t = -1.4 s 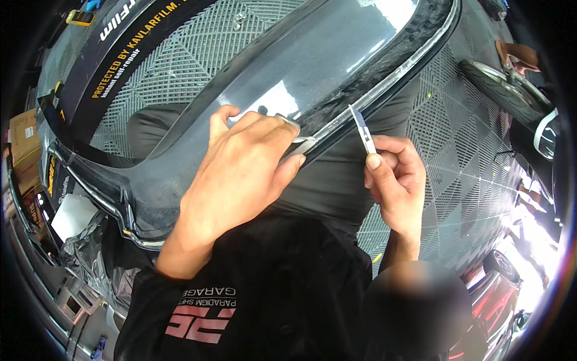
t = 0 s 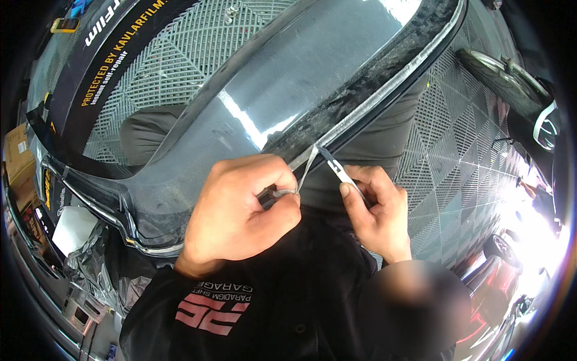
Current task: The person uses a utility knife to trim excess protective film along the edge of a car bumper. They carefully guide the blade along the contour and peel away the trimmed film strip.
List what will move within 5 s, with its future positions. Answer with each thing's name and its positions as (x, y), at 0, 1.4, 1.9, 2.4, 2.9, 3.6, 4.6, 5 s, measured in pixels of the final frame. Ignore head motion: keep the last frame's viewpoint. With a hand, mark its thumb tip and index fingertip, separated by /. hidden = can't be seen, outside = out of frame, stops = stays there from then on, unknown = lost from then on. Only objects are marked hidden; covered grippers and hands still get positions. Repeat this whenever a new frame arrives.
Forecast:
silver utility knife: (338, 170) (330, 162) (329, 170) (323, 169) (337, 167) (373, 87) (390, 143) (382, 140)
thin gray film strip: (296, 188) (299, 212) (295, 232) (284, 227) (275, 224) (287, 149) (337, 150) (333, 156)
left hand: (292, 197)/(283, 194) (299, 269)/(290, 258) (284, 291)/(285, 275) (274, 310)/(266, 298) (267, 315)/(266, 301) (276, 160)/(265, 142) (347, 164)/(323, 183) (345, 169)/(319, 191)
right hand: (343, 182)/(346, 168) (338, 181)/(342, 168) (335, 185)/(338, 172) (332, 186)/(335, 172) (343, 180)/(351, 164) (348, 100)/(364, 85) (396, 161)/(394, 130) (389, 160)/(385, 129)

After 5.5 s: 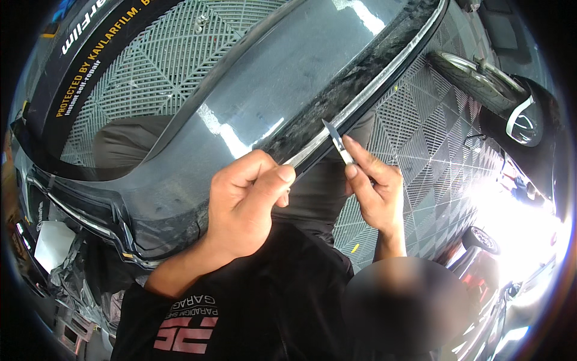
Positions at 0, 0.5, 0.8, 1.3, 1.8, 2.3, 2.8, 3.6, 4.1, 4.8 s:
silver utility knife: (342, 148) (340, 145) (342, 152) (337, 142) (338, 153) (331, 150) (330, 153) (325, 155) (328, 153) (321, 149)
thin gray film strip: (291, 163) (282, 167) (273, 180) (279, 197) (268, 207) (258, 246) (258, 253) (239, 258) (224, 269) (204, 281)
left hand: (286, 165)/(279, 195) (275, 171)/(267, 199) (274, 188)/(260, 213) (281, 209)/(261, 228) (273, 228)/(246, 241) (256, 290)/(222, 281) (256, 314)/(218, 289) outside/(201, 331) outside/(204, 352) outside/(192, 359)
right hand: (347, 167)/(344, 137) (348, 169)/(344, 142) (349, 173)/(346, 146) (346, 169)/(343, 144) (344, 169)/(341, 143) (341, 172)/(338, 147) (336, 174)/(334, 147) (333, 175)/(331, 148) (335, 174)/(332, 149) (332, 174)/(327, 150)

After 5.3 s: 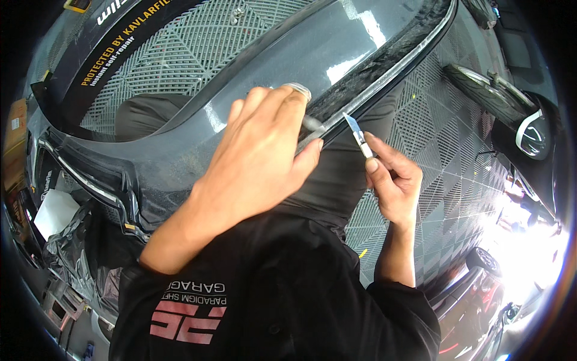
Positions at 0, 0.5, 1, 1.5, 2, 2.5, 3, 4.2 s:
silver utility knife: (362, 142) (331, 143) (333, 153) (330, 146) (329, 158) (323, 146) (320, 160) (338, 160)
thin gray film strip: (301, 94) (293, 151) (294, 146) (289, 169) (268, 184) (280, 225) (258, 235) (288, 138)
left hand: (316, 138)/(300, 121) (309, 151)/(291, 155) (294, 150)/(282, 161) (300, 172)/(280, 174) (286, 199)/(258, 197) (281, 251)/(259, 239) (261, 267)/(235, 249) (286, 151)/(283, 136)
right hand: (366, 163)/(366, 137) (343, 164)/(338, 140) (343, 169)/(339, 144) (340, 172)/(338, 148) (338, 173)/(334, 149) (333, 171)/(330, 148) (327, 176)/(324, 151) (342, 182)/(344, 156)

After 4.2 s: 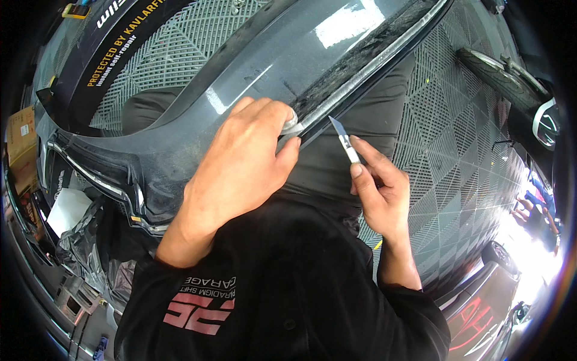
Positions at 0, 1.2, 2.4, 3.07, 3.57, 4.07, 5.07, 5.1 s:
silver utility knife: (348, 146) (309, 181) (331, 180) (319, 169) (314, 170) (305, 176) (313, 176) (313, 176)
thin gray film strip: (291, 123) (281, 120) (273, 117) (271, 108) (272, 107) (272, 105) (273, 110) (273, 110)
left hand: (290, 136)/(285, 120) (281, 129)/(273, 119) (275, 129)/(268, 120) (276, 122)/(270, 114) stops
right hand: (353, 169)/(354, 141) (314, 199)/(314, 173) (304, 187)/(312, 163) (315, 184)/(306, 178) (310, 180)/(300, 181) (302, 188)/(296, 193) (309, 191)/(304, 195) (310, 188)/(305, 192)

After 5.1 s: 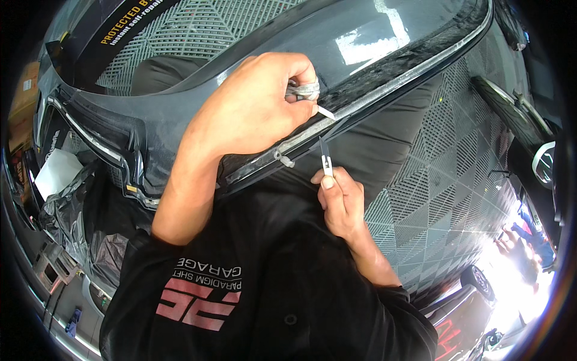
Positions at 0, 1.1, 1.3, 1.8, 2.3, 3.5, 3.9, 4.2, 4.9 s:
silver utility knife: (327, 165) (363, 186) (329, 171) (330, 160) (312, 168) (353, 132) (343, 136) (342, 137) (340, 145)
thin gray film strip: (307, 91) (310, 98) (297, 74) (301, 73) (300, 66) (299, 116) (310, 126) (314, 130) (305, 143)
left hand: (308, 103)/(304, 95) (316, 119)/(305, 100) (313, 88)/(305, 84) (312, 89)/(304, 85) (313, 82)/(304, 79) (318, 127)/(299, 122) (323, 133)/(306, 127) (322, 134)/(306, 131) (312, 148)/(300, 141)
right hand: (324, 177)/(315, 180) (327, 180)/(337, 177) (314, 164)/(309, 144) (326, 152)/(320, 141) (327, 161)/(322, 148) (357, 155)/(361, 131) (343, 159)/(351, 134) stops

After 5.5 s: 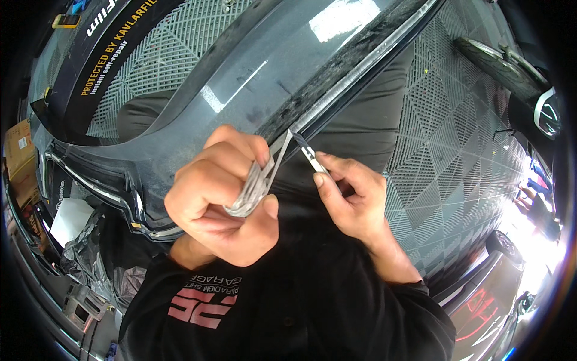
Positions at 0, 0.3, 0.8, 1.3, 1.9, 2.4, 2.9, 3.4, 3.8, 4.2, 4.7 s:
silver utility knife: (312, 158) (309, 157) (301, 148) (303, 159) (297, 162) (313, 151) (291, 156) (296, 163) (291, 160) (286, 161) (283, 173)
thin gray film strip: (252, 190) (234, 198) (222, 246) (221, 298) (220, 326) (266, 136) (246, 155) (244, 159) (238, 187) (226, 223) (209, 266)
left hand: (270, 195)/(242, 201) (259, 212)/(224, 213) (257, 257)/(200, 252) (255, 307)/(192, 310) (254, 337)/(192, 333) (265, 151)/(255, 134) (261, 161)/(245, 165) (259, 168)/(239, 165) (248, 192)/(226, 190) (227, 227)/(207, 228) (219, 281)/(196, 273)
right hand: (316, 170)/(317, 148) (315, 171)/(316, 148) (315, 172)/(313, 152) (310, 174)/(308, 153) (309, 179)/(307, 156) (320, 172)/(319, 150) (302, 179)/(300, 153) (302, 180)/(302, 157) (301, 179)/(299, 157) (299, 181)/(295, 161) (292, 185)/(287, 166)

